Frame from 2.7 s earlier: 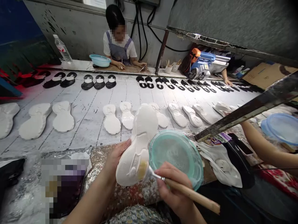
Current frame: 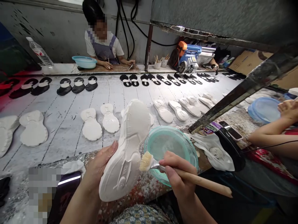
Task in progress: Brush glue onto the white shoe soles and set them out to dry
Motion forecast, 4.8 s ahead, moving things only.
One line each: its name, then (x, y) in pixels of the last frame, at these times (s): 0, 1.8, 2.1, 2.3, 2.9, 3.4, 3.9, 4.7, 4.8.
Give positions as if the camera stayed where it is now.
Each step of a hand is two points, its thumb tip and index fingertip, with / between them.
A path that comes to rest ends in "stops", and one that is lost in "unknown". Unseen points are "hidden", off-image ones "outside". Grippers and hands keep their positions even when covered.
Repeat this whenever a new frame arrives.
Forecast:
wooden-handled glue brush: (185, 176) (192, 163) (195, 164) (193, 163) (169, 160) (182, 167) (142, 214) (146, 212) (148, 211)
white shoe sole: (127, 151) (107, 144) (103, 146) (104, 149) (112, 156) (131, 150) (132, 149) (122, 147) (122, 147)
left hand: (122, 143)/(123, 151) (103, 133)/(114, 131) (101, 138)/(104, 140) (88, 142)/(94, 145) (103, 149)/(120, 143) (119, 144)/(134, 143) (120, 145)/(132, 143) (109, 137)/(126, 134) (109, 136)/(127, 134)
right hand: (163, 167)/(156, 166) (180, 155)/(178, 163) (182, 156)/(180, 163) (181, 154)/(179, 162) (161, 157)/(164, 165) (164, 160)/(159, 164) (142, 188)/(135, 187) (141, 196)/(131, 193) (143, 197)/(133, 194)

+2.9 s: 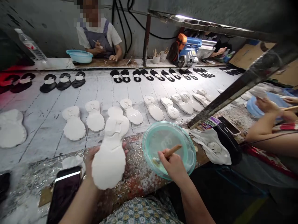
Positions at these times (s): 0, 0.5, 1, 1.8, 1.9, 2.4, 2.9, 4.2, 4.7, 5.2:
wooden-handled glue brush: (167, 155) (180, 161) (140, 206) (144, 204) (146, 203) (178, 154) (168, 157) (161, 194) (173, 190) (180, 176)
white shoe sole: (111, 151) (129, 145) (131, 145) (122, 142) (121, 142) (123, 144) (129, 147) hidden hidden (117, 162)
left hand: (101, 145)/(118, 139) (117, 140)/(133, 138) (118, 140)/(131, 138) (108, 133)/(124, 130) (107, 132)/(125, 130) (112, 132)/(131, 132) (119, 135)/(129, 140) unknown
right hand: (160, 152)/(163, 160) (162, 155)/(157, 159) (140, 182)/(133, 181) (140, 189)/(129, 187) (141, 190)/(132, 188) (161, 154)/(156, 158) (155, 153)/(150, 157) (150, 195)/(142, 187) (164, 193)/(156, 190) (165, 173)/(158, 169)

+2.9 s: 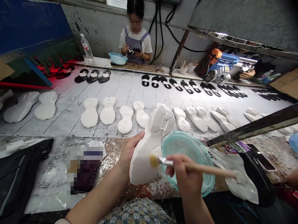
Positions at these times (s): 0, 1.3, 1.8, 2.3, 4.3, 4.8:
wooden-handled glue brush: (192, 167) (186, 197) (199, 199) (205, 189) hidden (198, 189)
white shoe sole: (150, 146) hidden hidden (182, 153) hidden (153, 150)
right hand: (179, 158)/(171, 161) (175, 194)/(169, 184) (189, 198)/(181, 192) (189, 181)/(182, 174) unknown

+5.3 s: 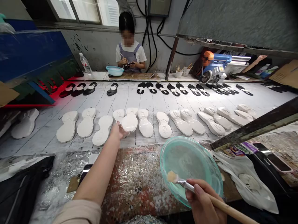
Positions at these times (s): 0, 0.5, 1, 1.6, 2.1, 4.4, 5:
wooden-handled glue brush: (212, 200) (209, 189) (207, 184) (205, 183) (209, 185) (155, 220) (178, 216)
white shoe sole: (130, 119) (117, 122) stops
white shoe sole: (102, 130) (103, 130) (130, 146) (142, 153) (143, 150) hidden (140, 145)
left hand: (119, 120)/(122, 122) (103, 129)/(101, 131) (125, 148)/(136, 144) (137, 150)/(146, 151) (138, 147)/(146, 149) unknown
right hand: (196, 189)/(188, 185) (192, 181)/(193, 177) (184, 177)/(186, 183) (192, 178)/(189, 183) (191, 177)/(192, 184) outside/(142, 210) (168, 206)/(162, 195)

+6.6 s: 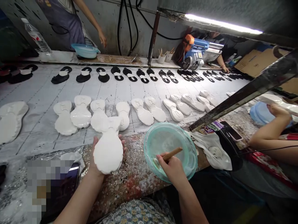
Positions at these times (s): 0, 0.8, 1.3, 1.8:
wooden-handled glue brush: (168, 156) (178, 190) outside (192, 163)
white shoe sole: hidden (126, 139) (120, 139) (115, 145)
right hand: (160, 154)/(163, 162) (146, 174)/(143, 170) outside/(128, 217) (166, 157)/(161, 163)

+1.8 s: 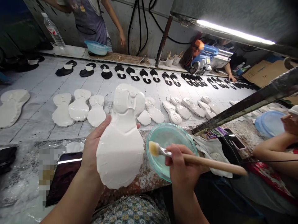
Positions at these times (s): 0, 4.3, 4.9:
white shoe sole: (122, 137) (111, 137) (22, 119)
left hand: (114, 116)/(134, 116) (105, 116)/(126, 116) unknown

